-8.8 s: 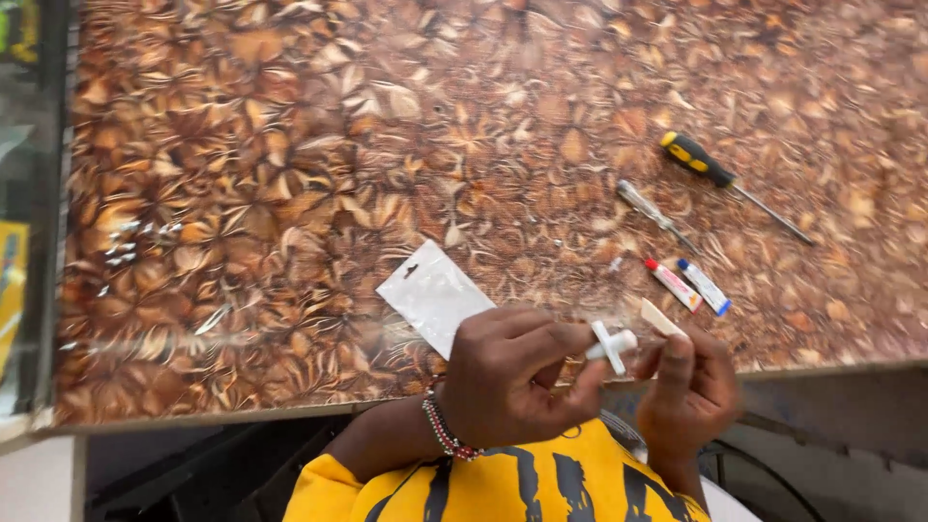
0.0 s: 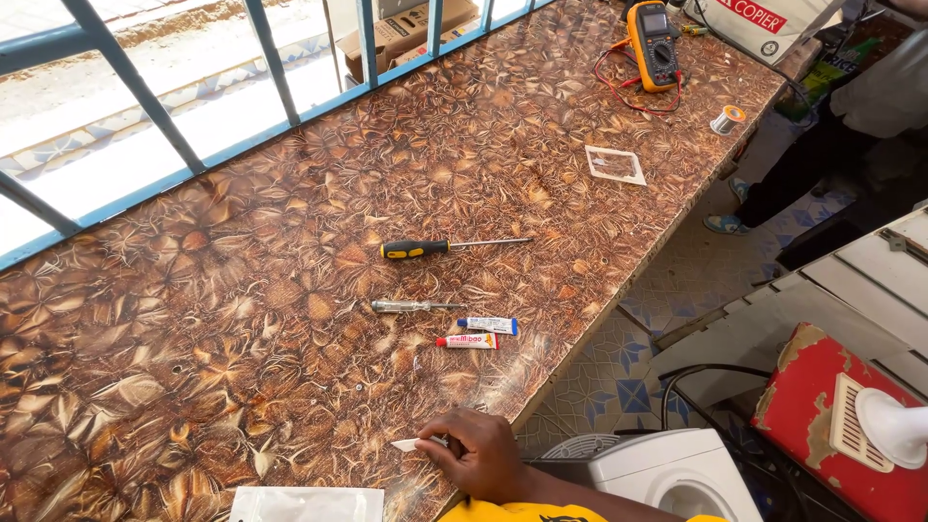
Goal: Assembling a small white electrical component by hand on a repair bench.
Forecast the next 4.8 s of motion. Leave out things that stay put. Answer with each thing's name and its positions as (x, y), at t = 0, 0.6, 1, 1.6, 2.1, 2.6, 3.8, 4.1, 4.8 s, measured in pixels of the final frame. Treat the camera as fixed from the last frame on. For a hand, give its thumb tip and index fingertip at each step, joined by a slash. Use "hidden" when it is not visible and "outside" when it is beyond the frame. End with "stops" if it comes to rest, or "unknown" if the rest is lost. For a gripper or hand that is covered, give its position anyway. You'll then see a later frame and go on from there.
small pointed blade: (406, 444) (399, 451) (400, 452) (396, 454) stops
right hand: (417, 444)/(424, 438) (414, 451)/(416, 444) (416, 455)/(418, 442) stops

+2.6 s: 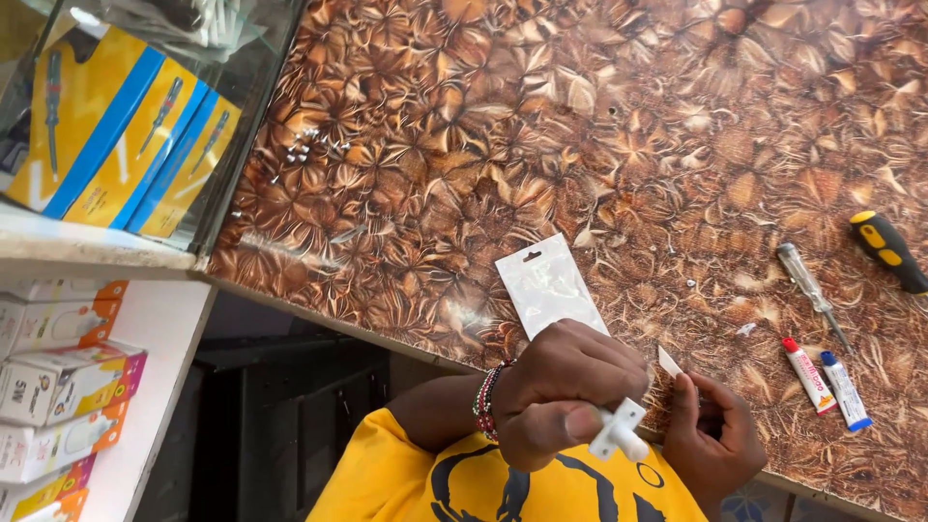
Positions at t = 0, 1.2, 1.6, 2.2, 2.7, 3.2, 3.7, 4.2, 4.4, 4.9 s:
white cross-shaped plastic component: (619, 431) (624, 466) (632, 467) (641, 485) (644, 486) (642, 470) (649, 459) (673, 454) (685, 465) (685, 490)
left hand: (600, 411)/(595, 425) (596, 445)/(610, 451) (607, 450)/(616, 449) (618, 469)/(657, 484) (616, 471)/(654, 485) (611, 441)/(613, 468) (626, 430)/(631, 461) (667, 449)/(684, 463) (686, 460)/(702, 477) (681, 482)/(703, 489)

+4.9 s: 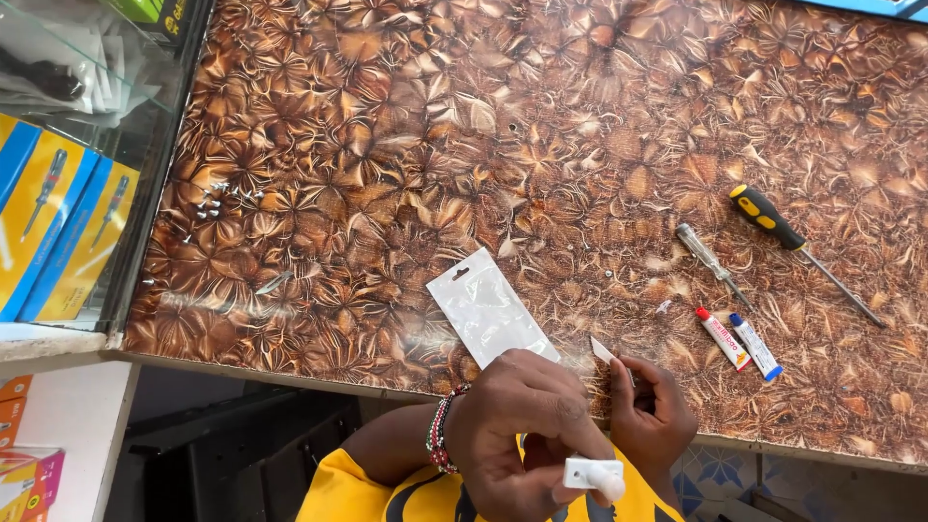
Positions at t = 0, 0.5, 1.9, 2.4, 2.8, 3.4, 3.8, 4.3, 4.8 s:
white cross-shaped plastic component: (594, 477) (598, 493) (588, 419) (587, 423) (592, 431) (576, 419) (583, 414) (589, 420) (595, 428)
left hand: (586, 471)/(613, 471) (575, 496)/(607, 477) (560, 411)/(601, 438) (562, 421)/(589, 445) (577, 434)/(604, 430) (538, 399)/(571, 461) (544, 400)/(568, 457) (557, 421)/(590, 430) (571, 442)/(567, 440)

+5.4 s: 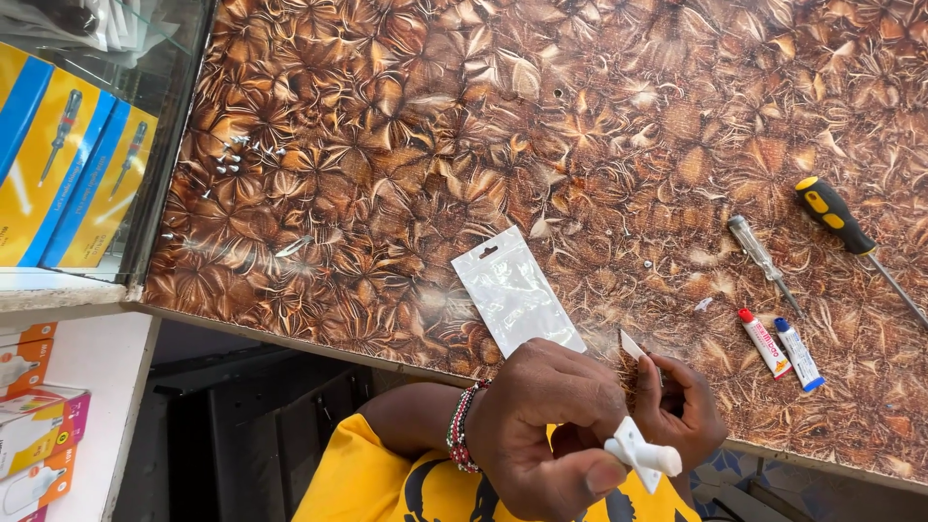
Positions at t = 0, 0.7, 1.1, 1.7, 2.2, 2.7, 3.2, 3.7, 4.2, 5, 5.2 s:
left hand: (619, 457)/(621, 459) (617, 453)/(614, 453) (620, 458)/(608, 457) (623, 453)/(622, 453) (627, 457)/(597, 451) (629, 455)/(605, 452) (627, 453)/(596, 446) (626, 451)/(592, 444) (634, 455)/(599, 450) stops

